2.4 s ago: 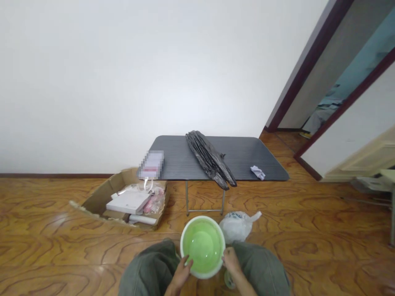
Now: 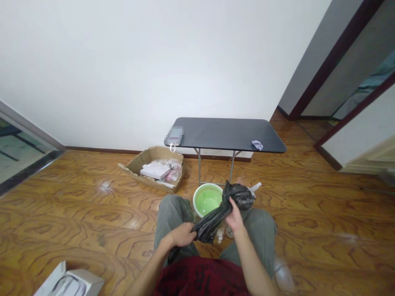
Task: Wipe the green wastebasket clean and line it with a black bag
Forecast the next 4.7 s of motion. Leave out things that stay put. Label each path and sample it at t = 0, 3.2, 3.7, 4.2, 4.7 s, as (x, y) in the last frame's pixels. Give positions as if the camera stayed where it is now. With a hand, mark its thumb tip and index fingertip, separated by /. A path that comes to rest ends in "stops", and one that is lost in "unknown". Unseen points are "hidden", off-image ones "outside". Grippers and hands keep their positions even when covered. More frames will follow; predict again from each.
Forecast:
black trash bag: (221, 214) (214, 205) (210, 200) stops
left hand: (196, 235)/(197, 240) (213, 194)/(216, 193) (196, 191)/(199, 192) (195, 185)/(195, 188) (189, 188)/(190, 188)
right hand: (226, 197)/(224, 197) (213, 190)/(216, 191) (224, 195)/(220, 196) (223, 196)/(221, 197) (230, 199)/(227, 199)

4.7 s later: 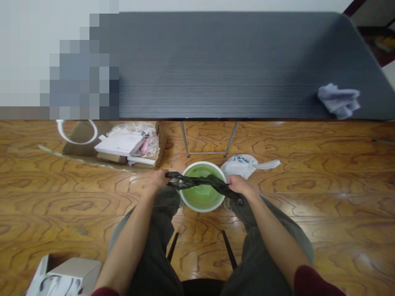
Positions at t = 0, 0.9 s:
left hand: (170, 178)/(171, 177) (182, 175)/(182, 158)
right hand: (231, 187)/(227, 186) (219, 181)/(213, 183)

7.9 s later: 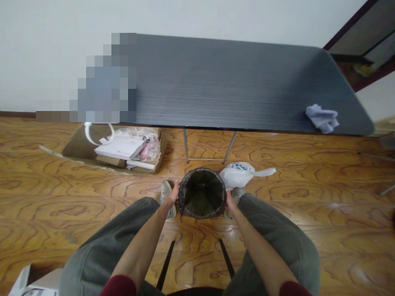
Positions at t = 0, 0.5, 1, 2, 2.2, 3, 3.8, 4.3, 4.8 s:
green wastebasket: (202, 193) (202, 193) (200, 204) (206, 254) (207, 255) (212, 254) (236, 253) (235, 255) (243, 268)
black trash bag: (202, 194) (202, 194) (200, 204) (205, 249) (207, 248) (213, 248) (235, 248) (235, 247) (242, 259)
left hand: (181, 182)/(184, 186) (186, 186)/(183, 182) (177, 201)/(175, 198) (176, 259)/(177, 245) (175, 258)/(176, 246) (179, 249)/(180, 242) (187, 287)/(185, 275) outside/(188, 293) outside

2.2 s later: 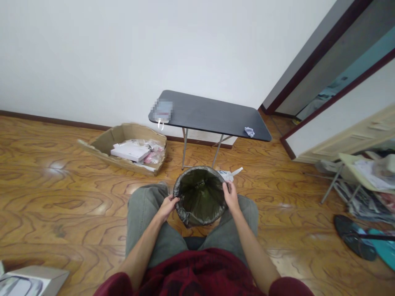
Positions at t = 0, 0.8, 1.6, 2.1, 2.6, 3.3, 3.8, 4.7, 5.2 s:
green wastebasket: (200, 196) (203, 195) (216, 198) (216, 196) (219, 198) (222, 199) (222, 194) stops
black trash bag: (200, 197) (204, 196) (216, 199) (216, 196) (219, 198) stops
left hand: (182, 198)/(181, 197) (183, 198)/(183, 197) (190, 203)/(188, 202) (194, 203)/(191, 202) (194, 203)/(191, 203) (196, 207)/(193, 205) (201, 201)/(197, 201) (199, 202)/(195, 201) (201, 208)/(194, 206)
right hand: (225, 183)/(225, 181) (236, 182)/(239, 177) (199, 199)/(196, 186) (196, 194)/(191, 185) (201, 190)/(197, 187) (204, 187)/(198, 181) (202, 187)/(196, 182) (212, 182)/(202, 175) (204, 187)/(199, 172)

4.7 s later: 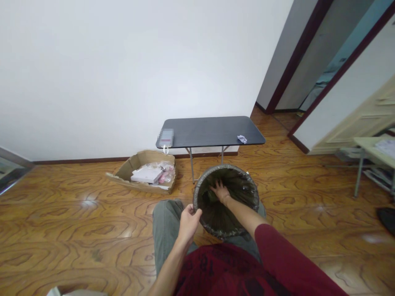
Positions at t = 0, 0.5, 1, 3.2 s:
green wastebasket: (226, 201) (225, 201) (223, 198) (202, 180)
black trash bag: (226, 201) (225, 202) (224, 199) (202, 180)
left hand: (202, 209)/(199, 208) (203, 213)/(199, 213) (201, 208)/(198, 207) (185, 193)/(183, 194)
right hand: (218, 191)/(209, 186) (212, 197)/(205, 183) (210, 193)/(211, 181) (222, 201)/(222, 205)

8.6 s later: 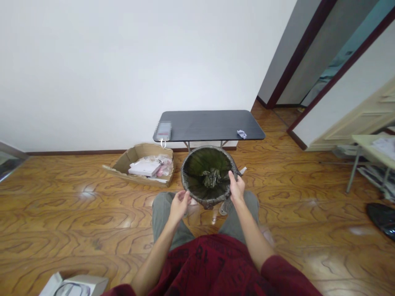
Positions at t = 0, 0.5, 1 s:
left hand: (191, 192)/(185, 191) (179, 179)/(179, 186) (179, 174)/(182, 181)
right hand: (230, 172)/(229, 173) (225, 185)/(221, 188) (226, 193)/(223, 194)

